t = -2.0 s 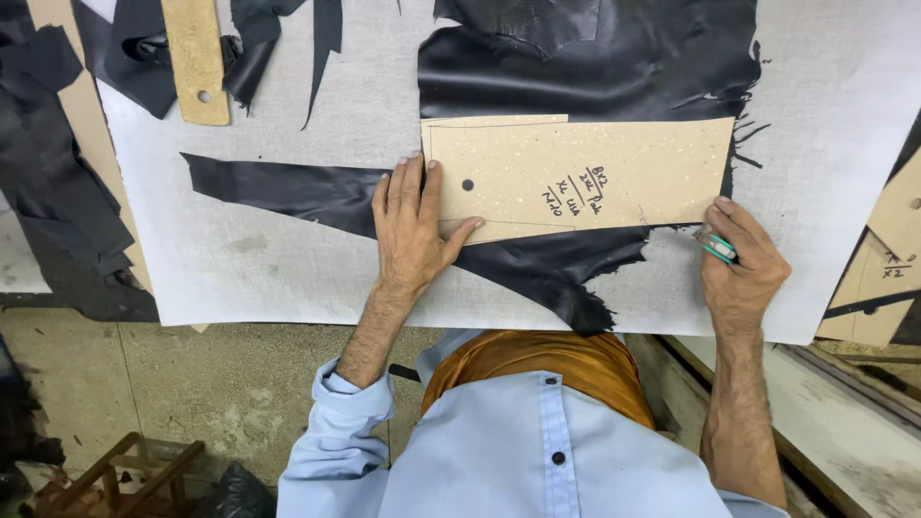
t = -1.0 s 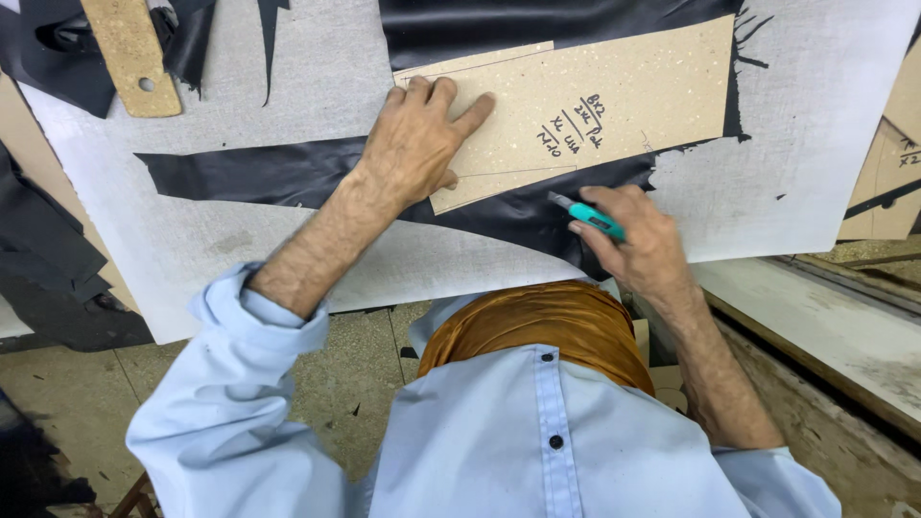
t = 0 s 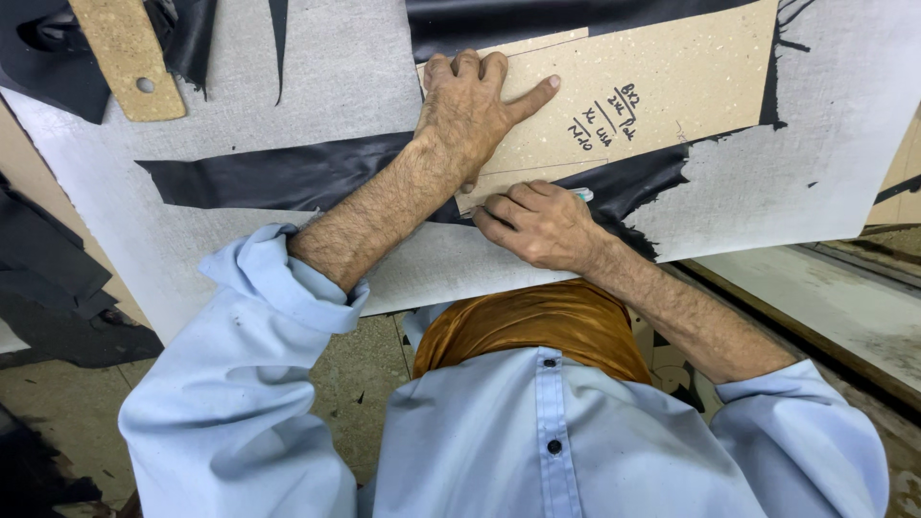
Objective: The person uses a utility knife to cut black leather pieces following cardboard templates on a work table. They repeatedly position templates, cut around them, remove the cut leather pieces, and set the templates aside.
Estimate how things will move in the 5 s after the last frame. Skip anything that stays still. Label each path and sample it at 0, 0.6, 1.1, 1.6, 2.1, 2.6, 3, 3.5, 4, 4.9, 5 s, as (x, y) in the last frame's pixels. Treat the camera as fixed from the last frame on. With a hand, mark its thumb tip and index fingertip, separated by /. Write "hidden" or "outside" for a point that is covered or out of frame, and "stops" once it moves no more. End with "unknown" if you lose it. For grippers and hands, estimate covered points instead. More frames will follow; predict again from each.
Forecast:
teal utility knife: (576, 196) (714, 146) (888, 129) outside (853, 216) (810, 18) outside outside outside (600, 32) (633, 25)
left hand: (468, 185)/(550, 89) (499, 175)/(580, 84) (609, 146)/(659, 91) (696, 141)/(786, 33) (683, 148)/(764, 61) (619, 166)/(629, 85) (622, 147)/(633, 66) (634, 138)/(646, 56) (640, 153)/(650, 72) (593, 172)/(579, 119) (592, 171)/(578, 113)
right hand: (494, 228)/(483, 214) (620, 170)/(624, 159) (883, 126)/(900, 113) (858, 14)/outside (843, 203)/(850, 191) (668, 52)/(671, 31) (668, 29)/(662, 10) (715, 20)/(708, 3) (893, 10)/(900, 1) (499, 69)/(484, 46) (530, 65)/(516, 37)

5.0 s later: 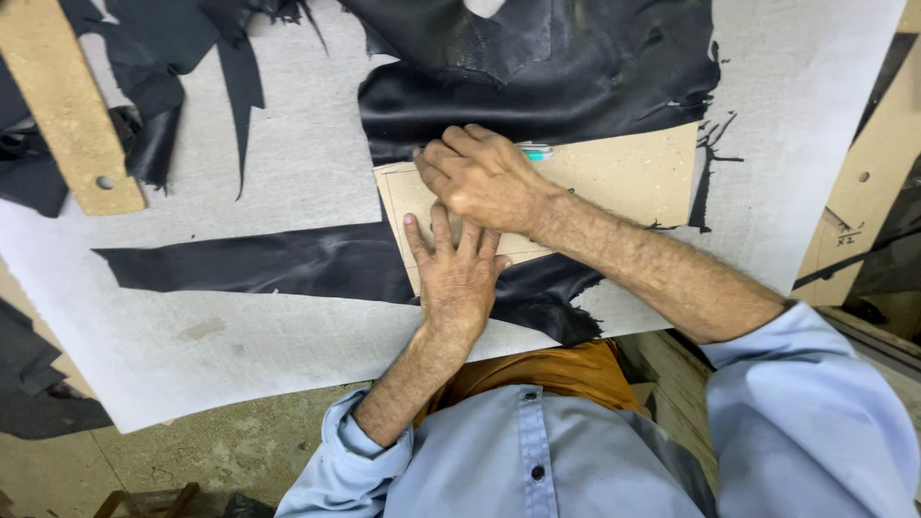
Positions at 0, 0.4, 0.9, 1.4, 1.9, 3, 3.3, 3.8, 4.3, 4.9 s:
teal utility knife: (534, 152) (664, 149) hidden hidden hidden (517, 295) (523, 335) hidden hidden (547, 315)
labelled cardboard template: (547, 201) (547, 201) (547, 201) (547, 201) (547, 201) (547, 201) (547, 201) (491, 218) (500, 219) (491, 240)
left hand: (510, 264)/(494, 214) (507, 265)/(496, 200) (489, 274)/(492, 182) (482, 274)/(483, 176) (493, 277)/(496, 180) (463, 302)/(458, 207) (454, 300)/(449, 206) (412, 320)/(415, 242) (420, 305)/(421, 233) (385, 244)/(421, 213)
right hand: (442, 179)/(428, 156) (562, 156)/(549, 136) (544, 196)/(541, 164) (527, 205)/(524, 171) (545, 177)/(531, 159) (503, 286)/(504, 275) (514, 336)/(528, 322) (579, 271)/(632, 238) (586, 261)/(641, 231) (538, 335)/(560, 309)

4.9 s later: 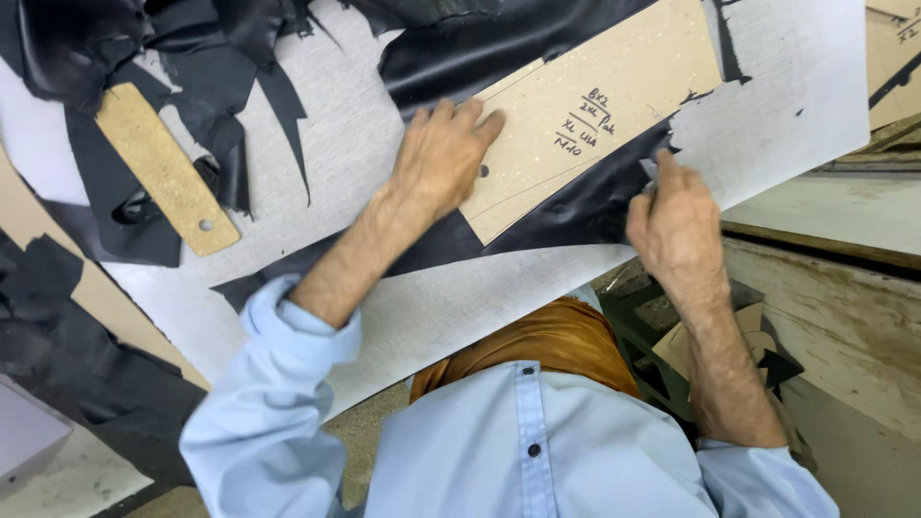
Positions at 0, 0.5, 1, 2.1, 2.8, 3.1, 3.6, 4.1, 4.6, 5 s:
labelled cardboard template: (568, 118) (568, 118) (568, 118) (592, 139) (647, 115) (642, 113) (606, 136) stops
notched black leather panel: hidden hidden hidden (524, 89) (604, 51) (497, 126) (463, 236) (346, 246) (378, 175) (415, 119)
large ragged black leather piece: (497, 40) (497, 40) (497, 40) (497, 40) (497, 40) outside (510, 51) outside (715, 3) (715, 3)
left hand: (470, 161)/(494, 115) (480, 123)/(545, 76) (471, 133)/(535, 79) (527, 253)/(502, 172) (529, 120)/(495, 113) (387, 177)/(385, 192) (428, 276)/(430, 252) (291, 232)/(297, 225) (272, 78)/(278, 57) (290, 129)/(254, 113)
right hand: (648, 194)/(661, 157) (428, 182)/(431, 173) (429, 207)/(428, 194) (656, 130)/(724, 74) (707, 96)/(773, 3) (704, 97)/(766, 16) (512, 203)/(498, 187) outside (501, 171)/(484, 119) outside

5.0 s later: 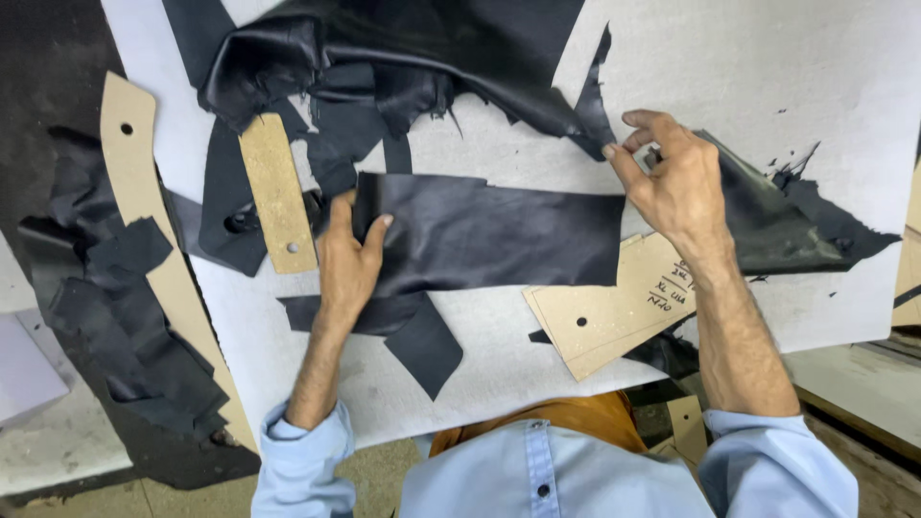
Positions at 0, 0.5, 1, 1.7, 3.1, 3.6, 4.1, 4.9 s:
teal utility knife: hidden hidden hidden (682, 399) hidden hidden hidden (577, 440)
notched black leather panel: (492, 235) (494, 223) (491, 238) (469, 262) (464, 253) (345, 87) hidden hidden
matte black leather panel: hidden hidden outside (589, 337) (473, 243) (394, 84) outside hidden
left hand: (385, 219)/(358, 196) (395, 206)/(369, 193) (405, 222)/(362, 202) (458, 350)/(457, 327) (386, 254)/(364, 236) (307, 207)/(319, 192) outside outside

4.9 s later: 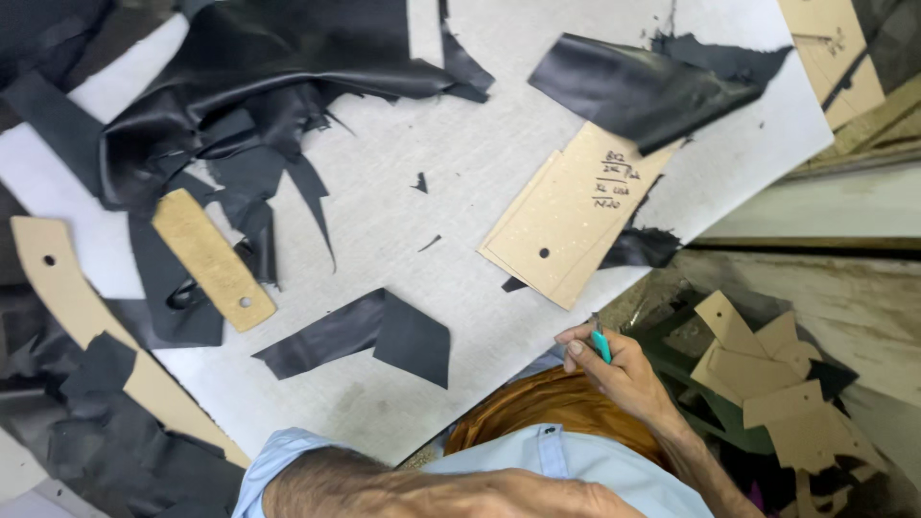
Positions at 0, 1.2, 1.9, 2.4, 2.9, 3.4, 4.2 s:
teal utility knife: (599, 342) (806, 503) (821, 505) (858, 506) (783, 485) outside (806, 354)
labelled cardboard template: (578, 213) (471, 353) (613, 330) (760, 383) (791, 410) stops
left hand: outside (491, 430)/(480, 413) (736, 513)/(721, 498) (674, 461)/(650, 443) (661, 462)/(635, 449) (674, 452)/(662, 428) (553, 342)/(554, 329)
right hand: (575, 348)/(560, 342) (787, 502)/(772, 485) (812, 512)/(787, 477) (853, 485)/(843, 476) (781, 467)/(765, 473) outside (783, 351)/(757, 324)

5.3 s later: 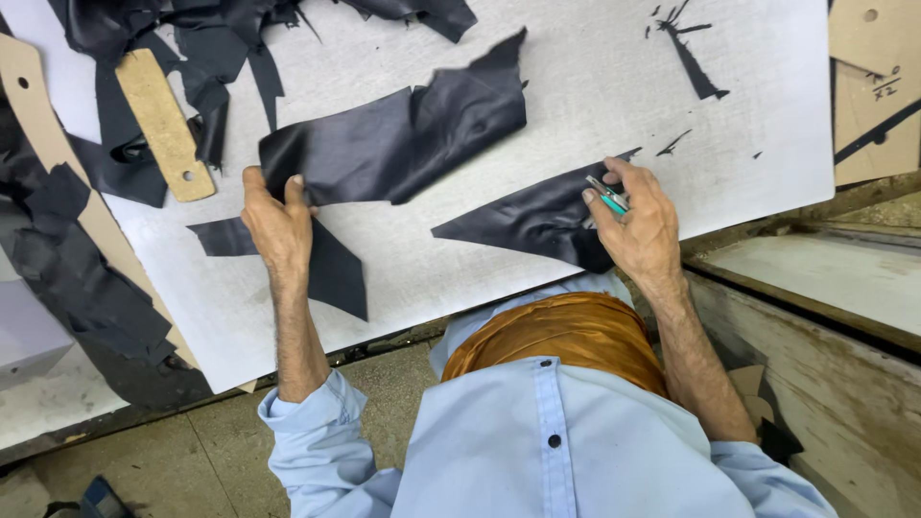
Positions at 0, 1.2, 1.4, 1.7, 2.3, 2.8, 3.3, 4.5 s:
teal utility knife: (609, 199) hidden hidden (615, 130) (632, 182) (574, 239) (790, 202) (499, 219)
large ragged black leather piece: (403, 137) (462, 128) (451, 121) (473, 113) (459, 121) stops
long black leather strip: (317, 259) (317, 259) (317, 259) (317, 259) (317, 259) (317, 259) (317, 259) (267, 150)
triangular black leather scrap: (540, 219) (540, 219) (540, 219) (540, 219) (540, 219) (535, 206) (662, 185) outside
left hand: (299, 174)/(284, 175) (399, 160)/(385, 152) (375, 173)/(359, 160) (505, 185)/(442, 121) (553, 185)/(513, 92) (477, 242)/(422, 174) (393, 288)/(371, 260) (254, 155)/(224, 130)

